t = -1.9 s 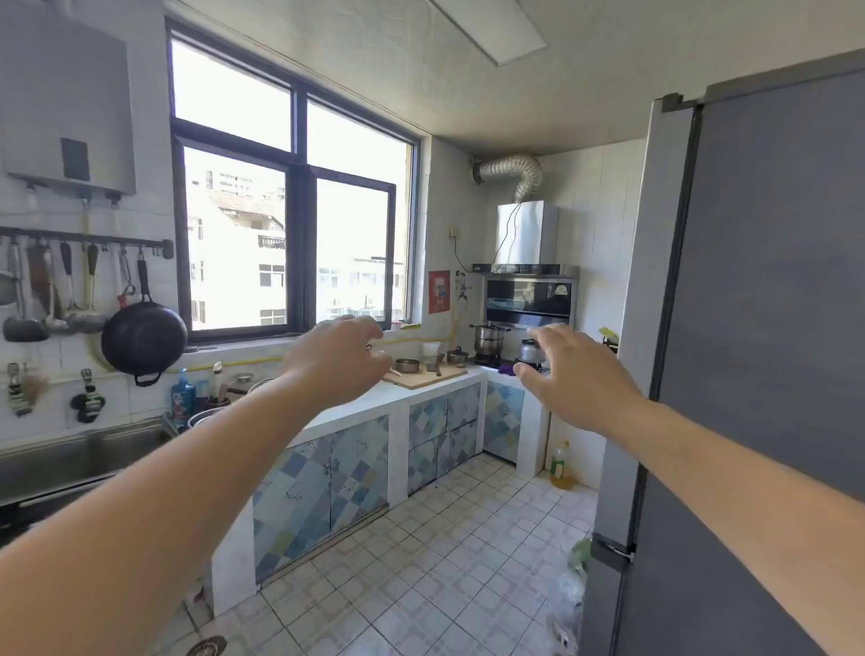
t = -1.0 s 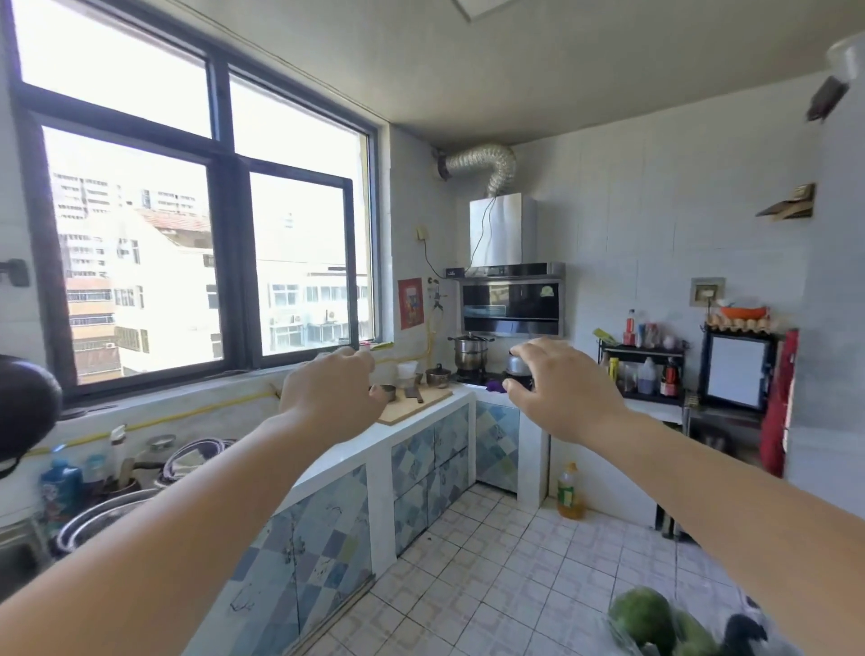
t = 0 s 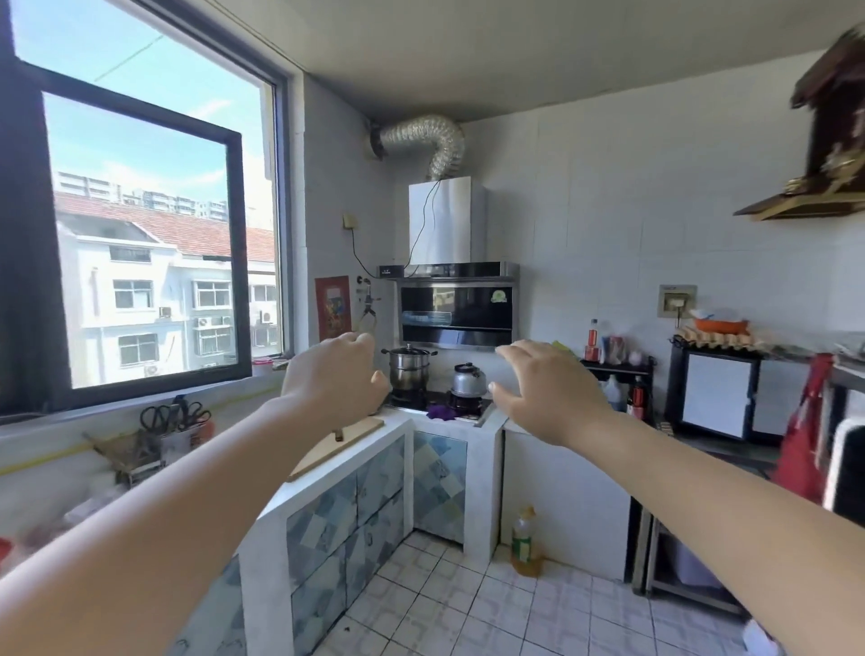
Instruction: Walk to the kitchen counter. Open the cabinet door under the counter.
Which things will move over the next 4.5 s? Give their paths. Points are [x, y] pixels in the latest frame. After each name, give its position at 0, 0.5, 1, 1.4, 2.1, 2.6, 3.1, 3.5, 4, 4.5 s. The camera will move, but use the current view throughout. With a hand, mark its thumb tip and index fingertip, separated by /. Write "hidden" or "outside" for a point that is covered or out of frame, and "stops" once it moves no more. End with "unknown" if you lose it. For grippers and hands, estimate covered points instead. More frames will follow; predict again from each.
left hand: [382, 363]/[369, 346] [428, 336]/[422, 329] [473, 331]/[468, 323] [477, 329]/[470, 326] [422, 330]/[414, 325] [385, 348]/[375, 345] [382, 369]/[375, 370] [377, 407]/[370, 410] [367, 464]/[361, 469] [365, 491]/[355, 494]
right hand: [494, 378]/[498, 345] [485, 344]/[492, 335] [518, 335]/[523, 325] [517, 331]/[518, 322] [451, 326]/[449, 321] [409, 342]/[404, 336] [399, 362]/[392, 360] [395, 399]/[391, 400] [385, 453]/[383, 454] [373, 478]/[370, 479]

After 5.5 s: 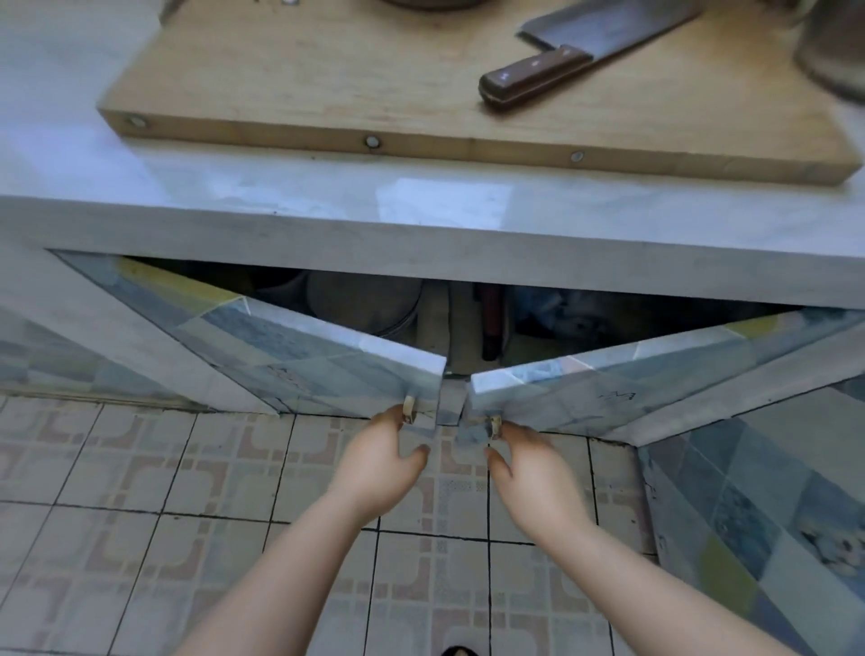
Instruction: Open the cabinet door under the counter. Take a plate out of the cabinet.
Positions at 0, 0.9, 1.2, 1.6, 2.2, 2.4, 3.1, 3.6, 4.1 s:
blue patterned cabinet door: [291, 352] [176, 453] [176, 473] [163, 479] [149, 467] stops
blue patterned cabinet door: [629, 377] [680, 466] [703, 479] [698, 474] stops
left hand: [425, 439]/[413, 404] [268, 639]/[252, 612] outside outside outside/[283, 573] [271, 552]/[248, 477] [344, 373]/[315, 363] [338, 333]/[314, 329] [335, 314]/[324, 305]
right hand: [490, 440]/[493, 422] [561, 620]/[589, 604] outside outside outside/[474, 568] [425, 592]/[455, 502] [413, 378]/[431, 342] [404, 321]/[416, 304] [397, 302]/[407, 284]

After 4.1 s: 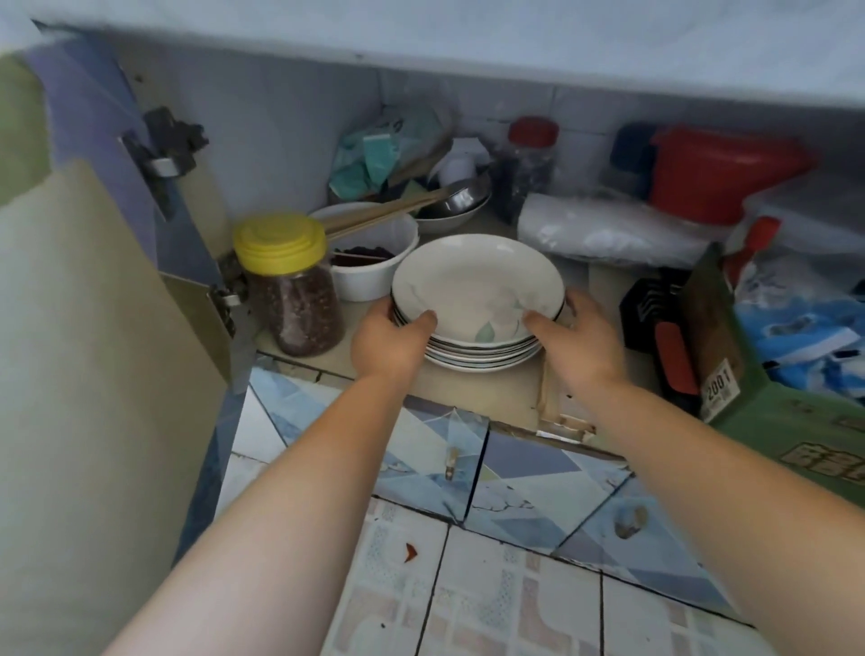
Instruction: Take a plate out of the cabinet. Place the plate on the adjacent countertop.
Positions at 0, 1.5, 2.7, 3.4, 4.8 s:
white plate with leaf pattern: [477, 288] [469, 314] hidden hidden hidden
left hand: [431, 308]/[414, 298] [401, 357]/[395, 304] unknown
right hand: [530, 307]/[543, 289] [539, 363]/[555, 301] unknown

